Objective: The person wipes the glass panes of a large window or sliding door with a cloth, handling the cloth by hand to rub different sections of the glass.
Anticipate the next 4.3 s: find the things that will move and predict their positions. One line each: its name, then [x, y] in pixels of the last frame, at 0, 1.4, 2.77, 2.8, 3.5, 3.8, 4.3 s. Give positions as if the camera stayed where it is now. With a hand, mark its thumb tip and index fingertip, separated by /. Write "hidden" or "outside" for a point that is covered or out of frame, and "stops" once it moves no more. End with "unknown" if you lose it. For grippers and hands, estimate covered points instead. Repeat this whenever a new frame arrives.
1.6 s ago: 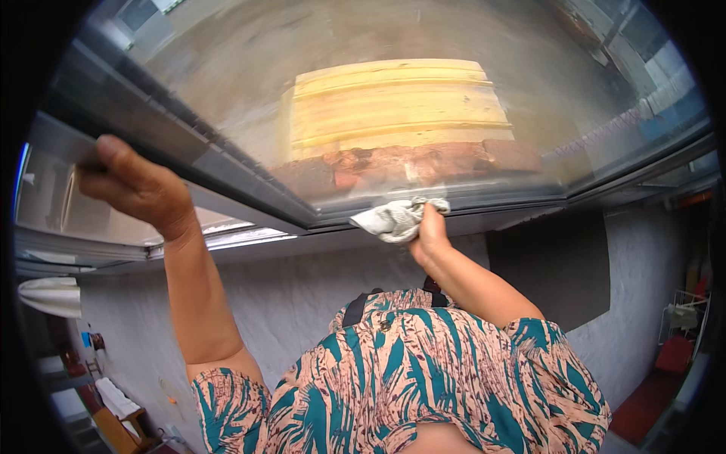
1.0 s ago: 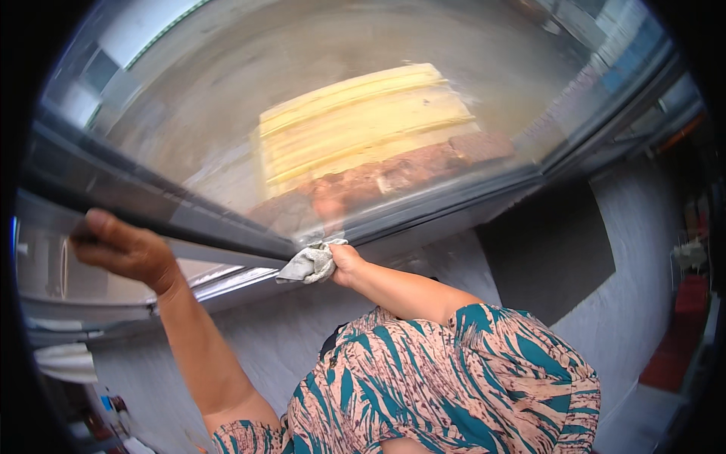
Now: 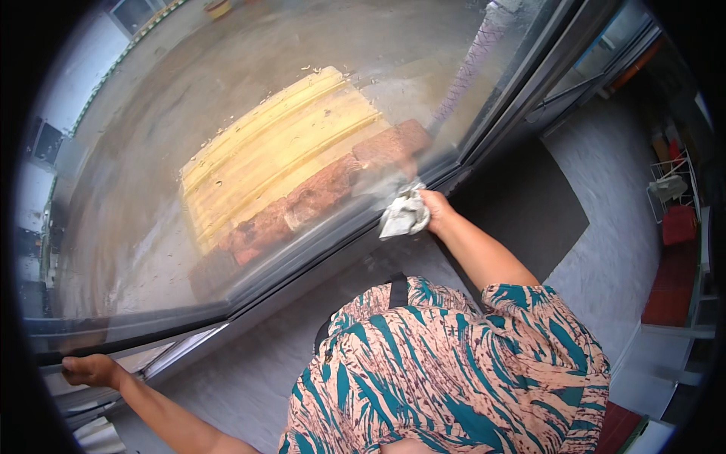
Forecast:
grey-white cleaning cloth: [405, 212] [307, 282] hidden hidden hidden hidden hidden
left hand: [65, 360]/[69, 353] [109, 195]/[61, 223] [124, 208]/[102, 187] [125, 208]/[103, 187] [134, 217]/[113, 205] [133, 221]/[116, 204] [135, 215]/[118, 200]
right hand: [410, 190]/[402, 192] [302, 261]/[300, 260] unknown

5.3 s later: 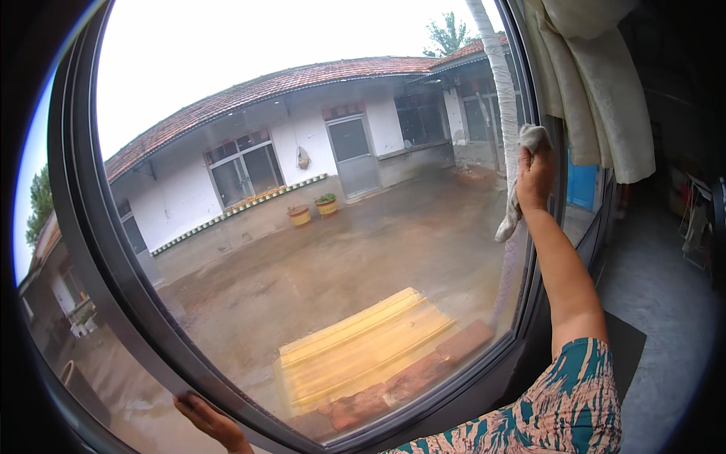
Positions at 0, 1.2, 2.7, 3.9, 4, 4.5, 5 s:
grey-white cleaning cloth: [531, 145] [467, 27] [286, 360] [546, 142] [550, 146] [442, 181] [215, 348]
left hand: [187, 400]/[184, 389] [192, 390]/[184, 391] [217, 387]/[192, 381] [185, 393]/[178, 395] stops
right hand: [520, 145]/[529, 137] [454, 34]/[453, 23] [267, 391]/[255, 382] [537, 144]/[544, 132] [541, 149]/[548, 138] [427, 214]/[437, 175] [203, 390]/[191, 375]

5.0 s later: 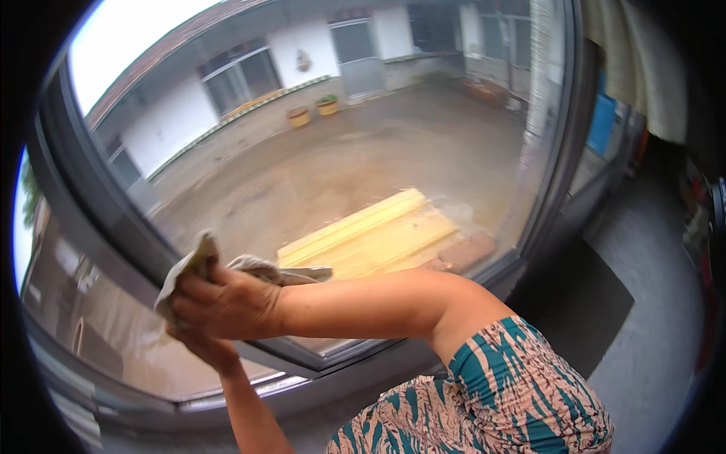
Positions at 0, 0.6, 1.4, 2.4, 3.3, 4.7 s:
grey-white cleaning cloth: [204, 270] [522, 118] [409, 215] [514, 197] [416, 244] [536, 232]
left hand: [185, 319]/[172, 311] [164, 325]/[161, 318] [164, 301]/[163, 295] [160, 314]/[159, 304] [169, 299]/[171, 290] [147, 332]/[143, 322]
right hand: [196, 317]/[183, 304] [512, 132]/[524, 109] [396, 236]/[401, 209] [508, 204]/[516, 186] [401, 270]/[408, 241] [539, 217]/[546, 209]

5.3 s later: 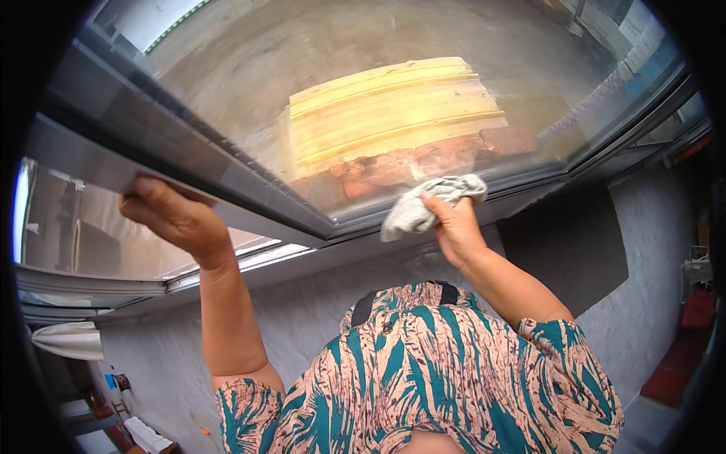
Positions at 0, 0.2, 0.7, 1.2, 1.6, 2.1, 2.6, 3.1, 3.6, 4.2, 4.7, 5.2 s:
grey-white cleaning cloth: [431, 201] [379, 197] [368, 217] [516, 193] [581, 187] [479, 196] [487, 166] hidden [506, 155] [625, 23] hidden [575, 163]
left hand: [142, 185]/[144, 174] [173, 149]/[172, 141] [144, 166]/[142, 156] [94, 227]/[97, 208] [90, 258]/[100, 228] [207, 92]/[190, 82] [333, 357]/[327, 357] [351, 314]/[348, 310] [420, 232]/[424, 220] [387, 257]/[391, 250] [333, 311]/[334, 306] [326, 302]/[327, 297]
right hand: [429, 193]/[438, 183] [390, 184]/[383, 184] [375, 205]/[367, 202] [515, 191]/[517, 185] [570, 194]/[583, 188] [468, 193]/[480, 190] [478, 164]/[490, 152] unknown

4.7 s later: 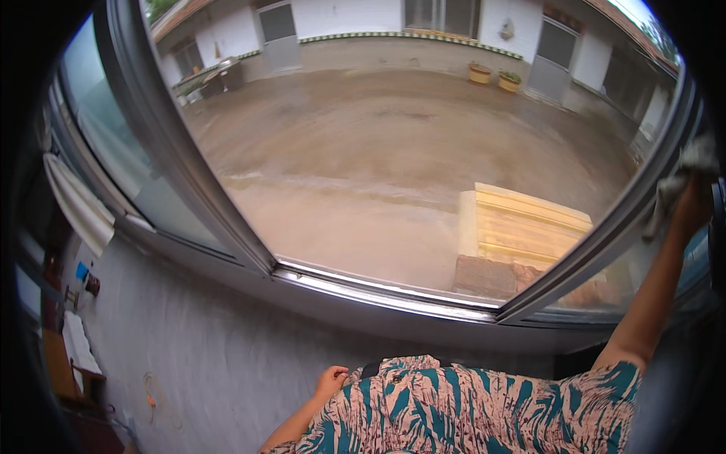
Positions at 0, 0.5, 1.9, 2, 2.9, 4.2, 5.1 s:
grey-white cleaning cloth: [686, 173] [580, 304] [379, 256] [417, 192] [389, 286] [398, 283] [399, 200]
left hand: [346, 372]/[347, 369] [343, 363]/[344, 359] [340, 394]/[338, 392] [355, 393]/[353, 390] [362, 371]/[358, 367] [311, 327]/[313, 323] [373, 301]/[363, 280]
right hand: [692, 175]/[704, 168] [581, 295]/[592, 290] [413, 245]/[399, 233] [442, 192]/[427, 181] [400, 297]/[395, 289] [405, 286]/[400, 280] [409, 205]/[423, 179]

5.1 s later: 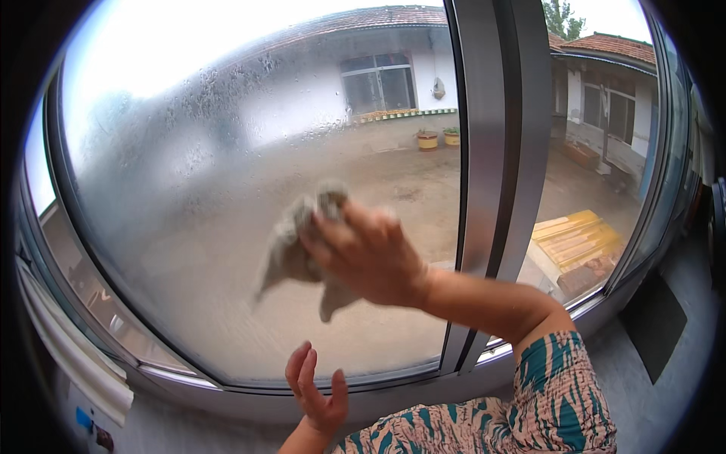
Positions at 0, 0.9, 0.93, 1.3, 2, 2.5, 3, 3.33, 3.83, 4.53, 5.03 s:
grey-white cleaning cloth: [304, 250] [307, 76] [311, 51] [361, 2] outside [90, 96] [67, 153] [135, 26] outside [98, 60] [65, 162]
left hand: [341, 375]/[316, 354] [341, 55]/[292, 7] [347, 28]/outside [399, 4]/outside outside [91, 73]/[89, 62] [63, 136]/[56, 142] outside outside [96, 48]/[89, 43] [65, 163]/[56, 157]
right hand: [323, 256]/[311, 217] [480, 239]/[483, 198] [479, 240]/[483, 199] [476, 241]/[479, 202] [481, 240]/[491, 195] [482, 236]/[516, 192] [484, 235]/[517, 193] [470, 236]/[509, 192] [459, 238]/[478, 196] [479, 235]/[501, 193] [487, 237]/[509, 197]

